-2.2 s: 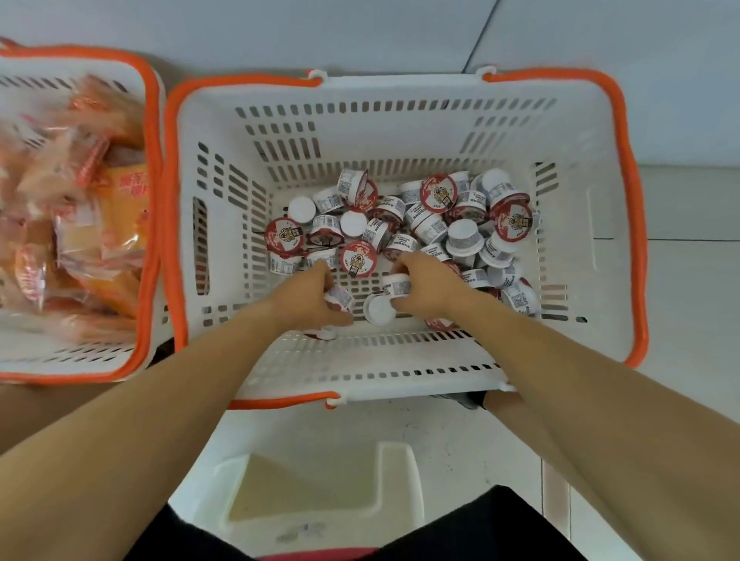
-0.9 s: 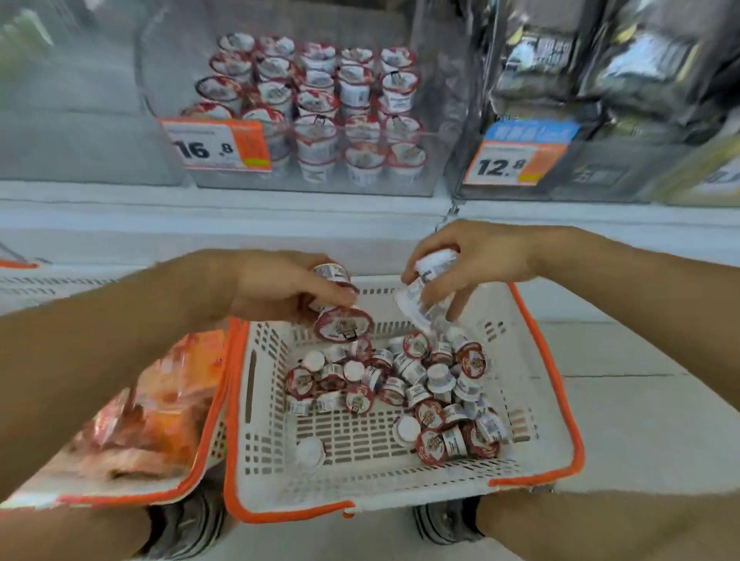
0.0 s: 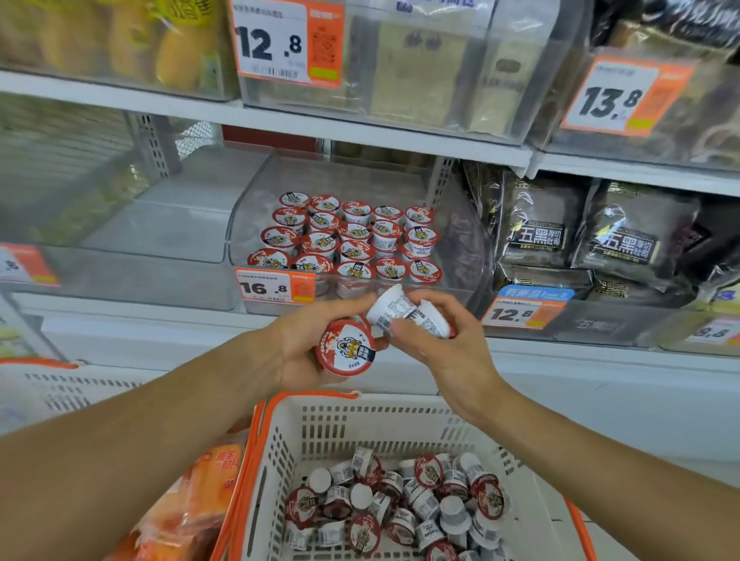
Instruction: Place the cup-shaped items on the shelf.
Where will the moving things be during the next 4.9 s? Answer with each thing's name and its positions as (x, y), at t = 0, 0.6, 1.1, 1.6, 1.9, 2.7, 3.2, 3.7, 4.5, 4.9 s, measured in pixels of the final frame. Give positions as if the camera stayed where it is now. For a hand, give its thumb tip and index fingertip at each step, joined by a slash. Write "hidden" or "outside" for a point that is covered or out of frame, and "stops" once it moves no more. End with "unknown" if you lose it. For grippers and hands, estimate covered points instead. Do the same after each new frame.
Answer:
white cup with red lid: (347, 347) (338, 353) (336, 308) (337, 226) (350, 241) (366, 248) (378, 231) (432, 268) (391, 279) (396, 278)
white cup with red lid: (343, 316) (335, 306) hidden hidden hidden hidden hidden (385, 260) (355, 273) (350, 272)
white cup with red lid: (391, 309) (384, 324) (403, 249) (393, 263) (387, 260) (388, 253) stops
white cup with red lid: (429, 320) (422, 337) (445, 259) (416, 270) (418, 269) (424, 268) hidden hidden hidden hidden
left hand: (380, 304)/(387, 314) (373, 323)/(368, 320) (365, 266)/(357, 267) (347, 188)/(340, 204) (366, 196)/(347, 212) (375, 216)/(360, 229) (382, 197)/(379, 218) (407, 253)/(385, 255) (369, 268)/(367, 254) (362, 273)/(366, 252)
right hand: (389, 327)/(405, 302) (391, 339)/(392, 288) (408, 256)/(421, 249) (396, 271)/(404, 259) (396, 278)/(401, 261) (428, 282)/(420, 252) (369, 261)/(378, 213) (439, 289)/(420, 251) (393, 279)/(398, 269) (389, 282)/(384, 256)

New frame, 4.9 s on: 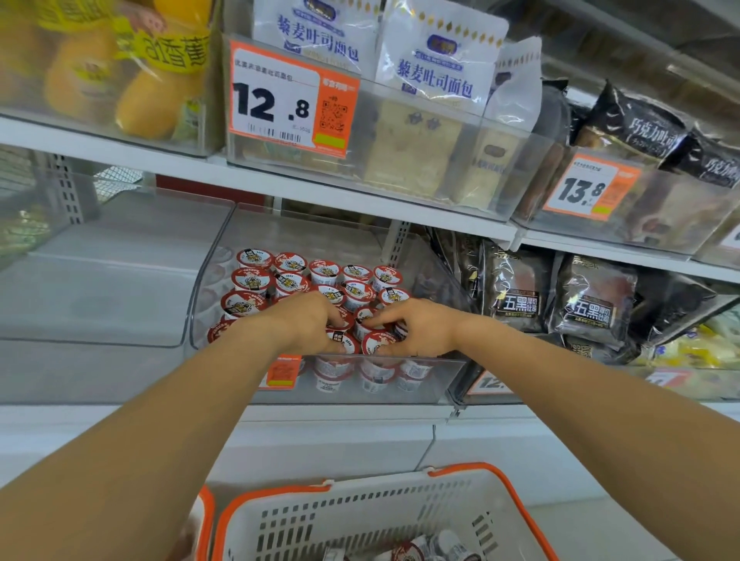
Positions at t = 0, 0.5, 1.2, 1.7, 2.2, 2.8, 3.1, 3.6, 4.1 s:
left hand: (346, 345)/(345, 319) (349, 343)/(346, 319) (347, 344)/(346, 321) (347, 336)/(346, 322) (425, 433)/(427, 428) outside outside outside outside
right hand: (374, 353)/(363, 321) (376, 334)/(377, 330) (376, 348)/(370, 323) (375, 343)/(369, 319) (463, 536)/(443, 507) outside/(455, 554) outside outside outside

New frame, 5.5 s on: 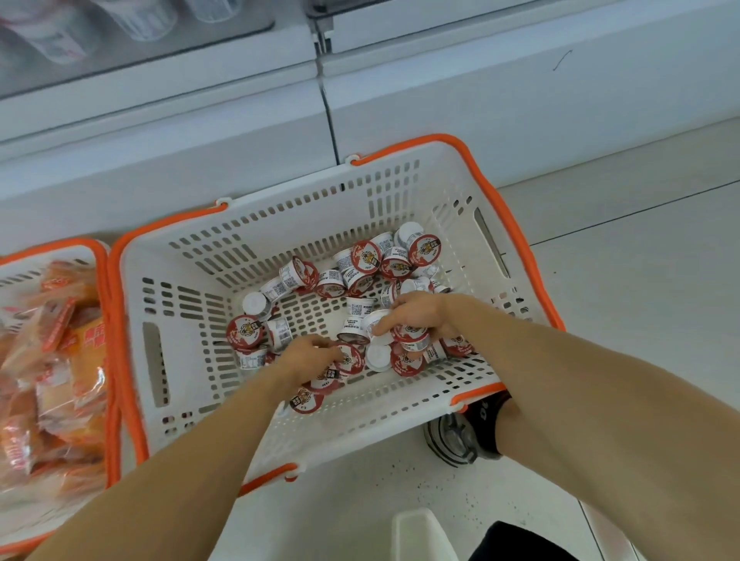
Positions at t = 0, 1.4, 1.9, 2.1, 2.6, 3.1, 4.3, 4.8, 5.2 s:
white cup with red lid: (380, 326) outside outside stops
white cup with red lid: (412, 335) outside outside outside outside outside outside stops
white cup with red lid: (348, 359) outside outside outside outside outside outside outside outside
white cup with red lid: (323, 377) outside outside outside outside outside outside outside outside
left hand: (343, 355)/(341, 350) outside outside outside outside outside outside outside outside
right hand: (373, 332)/(383, 317) outside outside outside outside outside outside outside outside

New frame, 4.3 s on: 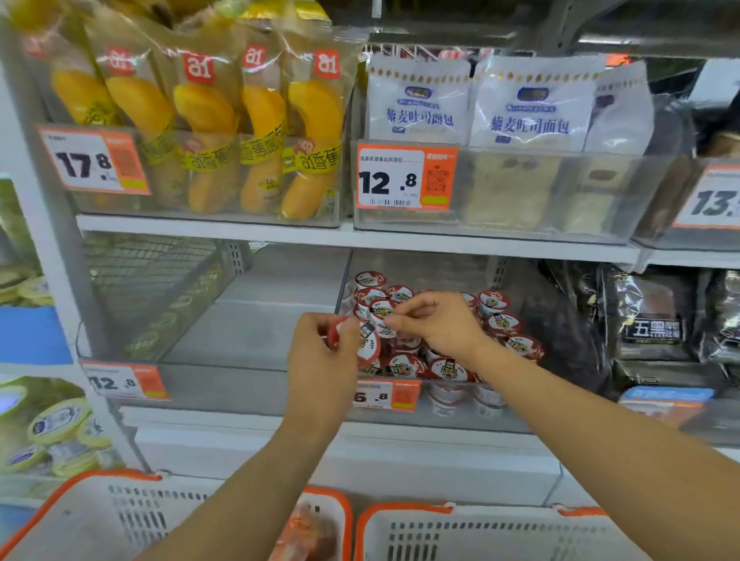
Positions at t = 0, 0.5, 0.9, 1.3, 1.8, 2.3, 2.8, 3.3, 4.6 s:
white cup with red lid: (384, 317) (366, 316) stops
left hand: (351, 318)/(344, 320) (371, 334)/(345, 288) (359, 356)/(335, 360) (361, 376)/(336, 355) (362, 376)/(337, 355) (400, 408)/(402, 393) outside outside outside
right hand: (387, 323)/(393, 316) (376, 354)/(365, 336) (364, 353)/(364, 333) (354, 343)/(344, 319) (355, 341)/(348, 317) (467, 456)/(461, 453) outside outside outside

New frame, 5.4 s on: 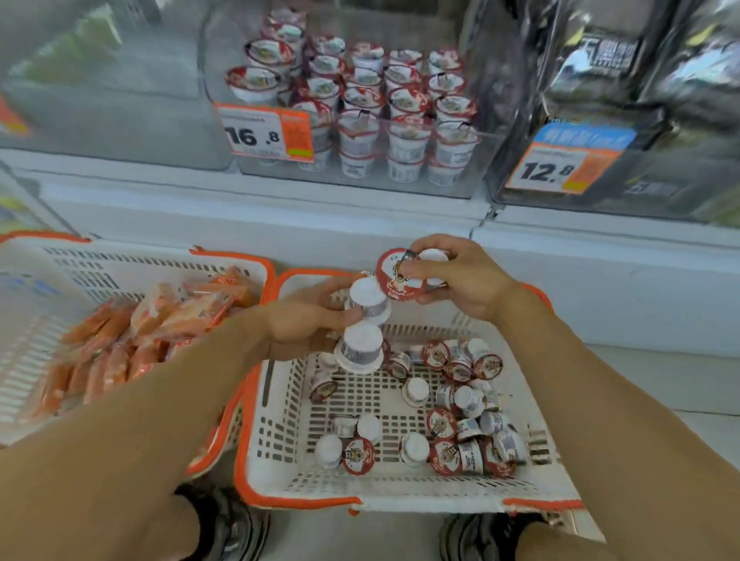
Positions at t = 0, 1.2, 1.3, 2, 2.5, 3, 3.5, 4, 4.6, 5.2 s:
white cup with red lid: (400, 273) (328, 16) stops
white cup with red lid: (432, 266) (365, 29) (362, 25) (332, 50) (318, 44) (322, 37) stops
white cup with red lid: (368, 300) (231, 28) (234, 27) (231, 36) (227, 34) (336, 12) (335, 68) (312, 58) stops
white cup with red lid: (360, 347) (253, 98) (256, 97) (253, 104) (250, 103) (291, 57) (305, 87) (304, 74) (302, 81) (302, 81)
left hand: (367, 316)/(371, 287) (249, 48)/outside (253, 51)/outside (249, 54)/(228, 4) (245, 50)/(223, 1) (315, 50)/outside (309, 109)/(309, 83) (301, 78)/(314, 73) (308, 51)/(294, 48) (294, 49)/(284, 44)
right hand: (400, 270)/(408, 258) (352, 15)/(365, 6) (340, 26)/(358, 11) (306, 67)/(316, 10) (296, 11)/outside (314, 36)/outside (341, 96)/(342, 61) (346, 81)/(315, 64) (301, 68)/(293, 58) (318, 51)/(309, 28)

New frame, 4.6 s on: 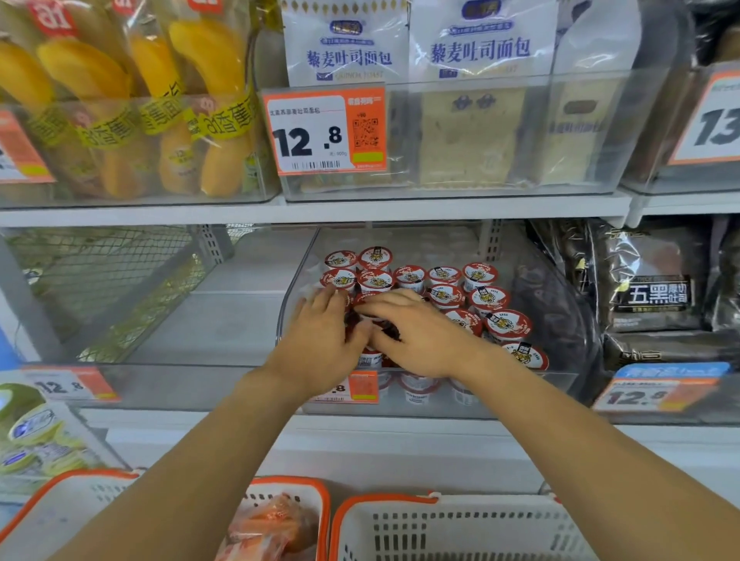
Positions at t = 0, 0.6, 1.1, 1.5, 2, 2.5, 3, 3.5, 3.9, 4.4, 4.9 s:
white cup with red lid: hidden hidden hidden hidden outside outside outside outside (510, 379) (422, 263) (407, 266)
white cup with red lid: hidden hidden hidden hidden outside outside outside outside (550, 428) (438, 275) (433, 280)
pair of white cups with red lids: hidden hidden hidden hidden hidden outside outside outside (419, 451) (413, 370) (409, 373)
left hand: (371, 316)/(354, 303) (360, 318)/(347, 306) (472, 541)/(466, 544) outside outside outside outside outside (429, 399)/(438, 422) (396, 331)/(407, 364) (400, 324)/(407, 355)
right hand: (365, 328)/(354, 309) (379, 312)/(368, 289) outside outside outside outside outside outside (520, 373)/(509, 385) (425, 258)/(423, 273) (410, 259)/(426, 265)

